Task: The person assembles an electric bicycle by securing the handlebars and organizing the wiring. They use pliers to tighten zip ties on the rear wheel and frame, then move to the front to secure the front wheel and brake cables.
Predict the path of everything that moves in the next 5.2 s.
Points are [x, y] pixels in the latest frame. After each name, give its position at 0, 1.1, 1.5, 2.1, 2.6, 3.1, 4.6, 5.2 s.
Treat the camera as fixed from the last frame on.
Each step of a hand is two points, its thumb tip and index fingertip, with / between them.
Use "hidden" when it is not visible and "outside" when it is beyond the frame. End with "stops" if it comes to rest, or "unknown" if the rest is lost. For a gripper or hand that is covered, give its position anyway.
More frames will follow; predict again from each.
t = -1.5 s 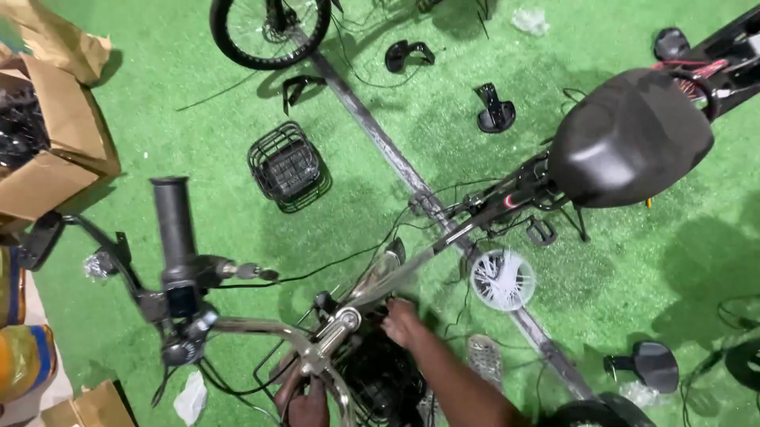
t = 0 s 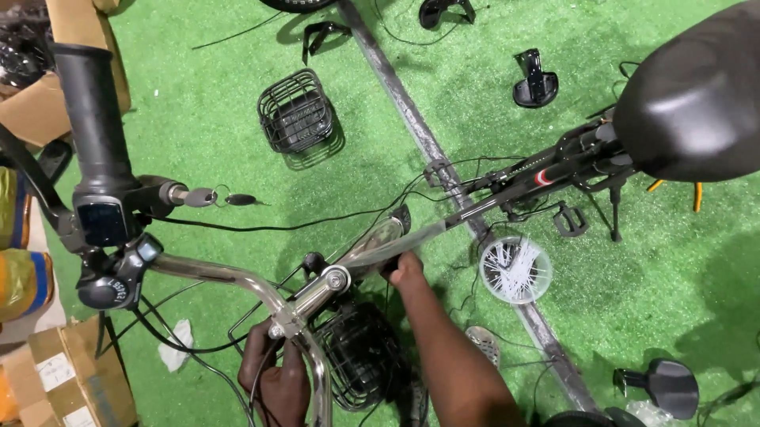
black brake cable with steel inner wire: [264, 350] [285, 343] [302, 313] [292, 323] hidden hidden [650, 137] [644, 139]
left hand: [296, 331]/[289, 322] [286, 331]/[290, 316] [298, 305]/[303, 294] [303, 318]/[310, 308] [273, 392]/[242, 388] [566, 284]/[564, 226] [725, 127]/[717, 51] [740, 114]/[738, 39]
right hand: [404, 277]/[397, 275] [353, 320]/[350, 306] [357, 276]/[367, 271] [355, 268]/[360, 268] [559, 263]/[549, 257] [611, 237]/[599, 229] [659, 133]/[666, 131] [672, 137]/[672, 135]

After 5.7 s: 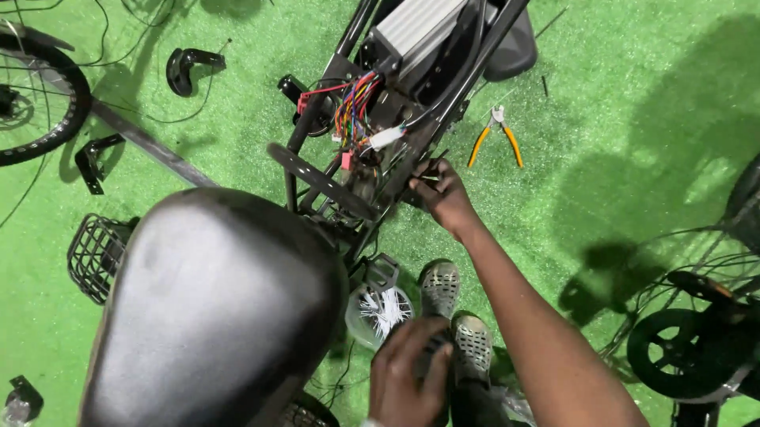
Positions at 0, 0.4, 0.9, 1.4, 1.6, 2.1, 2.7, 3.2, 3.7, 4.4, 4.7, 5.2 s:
black brake cable with steel inner wire: [425, 177] [409, 183] [406, 184] [401, 199] [404, 208] [388, 230] [377, 238] [373, 239] [380, 224] [411, 187] [409, 191] [403, 204]
left hand: [447, 353]/[446, 325] [400, 220]/[387, 211] [395, 205]/[393, 192] [404, 204]/[399, 196] [394, 250]/[389, 237] [319, 309]/[313, 308] [311, 302]/[312, 295] [314, 299]/[313, 299] [319, 293]/[317, 291] [325, 283]/[332, 278] [326, 281]/[327, 278] [352, 292]/[334, 295]
right hand: [411, 186]/[418, 175] [408, 174]/[407, 177] [406, 191]/[414, 183] [400, 195]/[400, 200] [405, 206]/[405, 199] [392, 225]/[394, 223] [370, 253]/[372, 247] [368, 246]/[377, 245] [378, 225]/[382, 228] [408, 200]/[402, 204] [408, 197]/[404, 203] [404, 204]/[398, 208]

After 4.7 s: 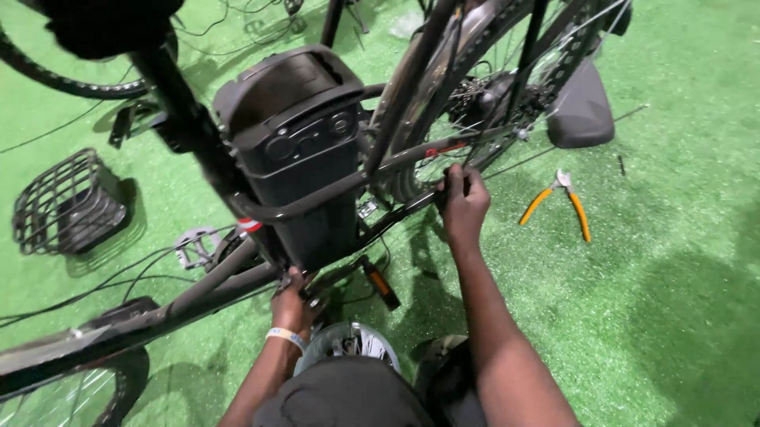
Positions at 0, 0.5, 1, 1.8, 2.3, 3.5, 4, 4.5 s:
black brake cable with steel inner wire: [457, 172] [443, 189] [481, 160] [530, 66] [527, 112] [528, 123] stops
left hand: [295, 265]/[299, 270] [322, 297]/[296, 295] [490, 132]/[496, 95] [512, 72]/[507, 97] [539, 90]/[505, 127] [520, 120]/[517, 121] [518, 124]/[518, 123] [526, 121]/[522, 126]
right hand: [456, 165]/[447, 176] [446, 184]/[435, 189] [483, 170]/[480, 166] [604, 33]/[613, 33] [543, 125]/[537, 125] [557, 110]/[537, 115] [556, 121]/[540, 118] [556, 110]/[540, 115]

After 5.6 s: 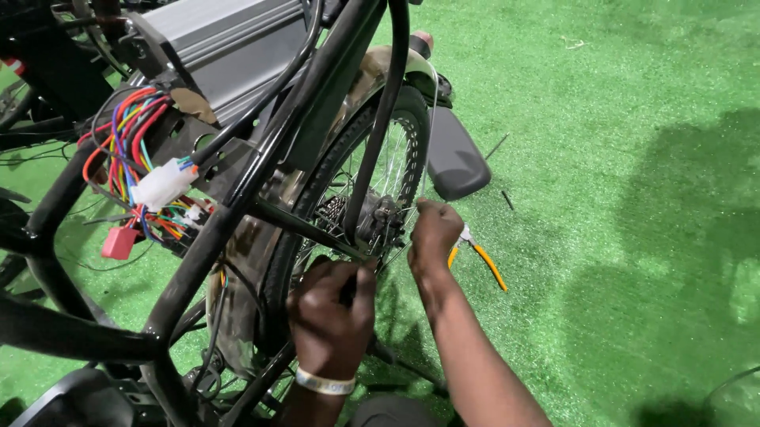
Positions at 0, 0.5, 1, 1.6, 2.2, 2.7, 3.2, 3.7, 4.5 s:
black brake cable with steel inner wire: [380, 251] [377, 255] [376, 249] [346, 304] [354, 348] [346, 368] [352, 365] [359, 354] [360, 320]
left hand: [364, 272]/[368, 267] [351, 293]/[352, 269] [357, 276]/[336, 270] [329, 328]/[335, 302] outside outside outside outside outside
right hand: [423, 206]/[419, 202] [447, 196]/[446, 189] [433, 200]/[423, 189] [415, 259]/[405, 254] [356, 353]/[356, 361] [349, 355]/[361, 352] [340, 365]/[348, 363] [354, 353]/[360, 352] [346, 342]/[344, 340]

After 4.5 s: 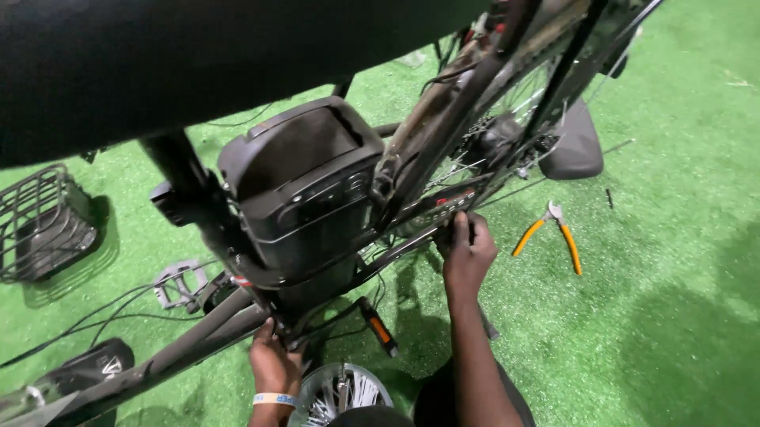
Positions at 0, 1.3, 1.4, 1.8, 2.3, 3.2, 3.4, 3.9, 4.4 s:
black brake cable with steel inner wire: [465, 213] [454, 218] [455, 218] [446, 231] [446, 236] [482, 178] [485, 177] [515, 161] [504, 154]
left hand: [271, 323]/[286, 309] [307, 327]/[299, 325] [282, 328]/[285, 332] [279, 329]/[282, 326] [256, 344]/[260, 343] [463, 195]/[476, 207] [468, 194]/[475, 216] [515, 156]/[497, 168] [509, 144]/[489, 161]
right hand: [462, 217]/[454, 218] [463, 217]/[442, 231] [465, 218]/[443, 232] [454, 228]/[437, 236] [452, 233]/[438, 241] [540, 117]/[531, 129] [538, 127]/[533, 128] [532, 125]/[517, 130] [570, 125]/[558, 133]

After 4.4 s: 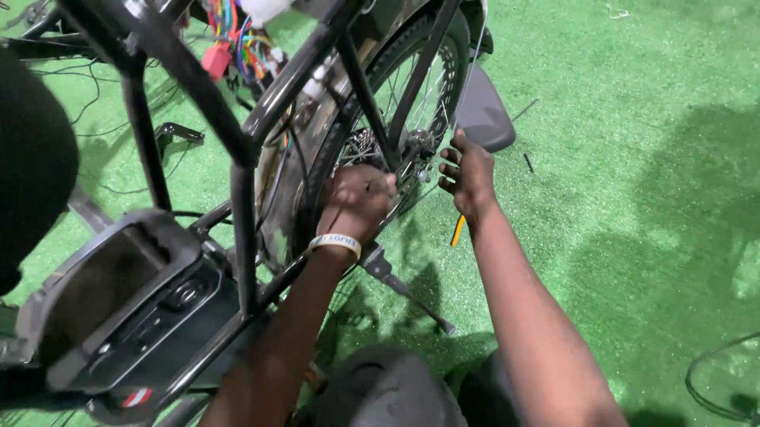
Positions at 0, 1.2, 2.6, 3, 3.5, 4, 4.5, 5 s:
black brake cable with steel inner wire: [398, 184] [405, 194] [412, 192] [419, 189] stops
left hand: [396, 176]/[387, 192] [402, 197]/[394, 225] [405, 192]/[408, 222] [413, 196]/[412, 233] [411, 201]/[412, 235] [403, 201]/[403, 222] [406, 195]/[402, 223] [410, 207]/[412, 190]
right hand: [460, 132]/[452, 142] [453, 120]/[450, 123] [427, 152]/[427, 165] [459, 135]/[455, 153] [459, 135]/[459, 136] [449, 141]/[453, 143] [447, 134]/[451, 137] [450, 141]/[452, 144]

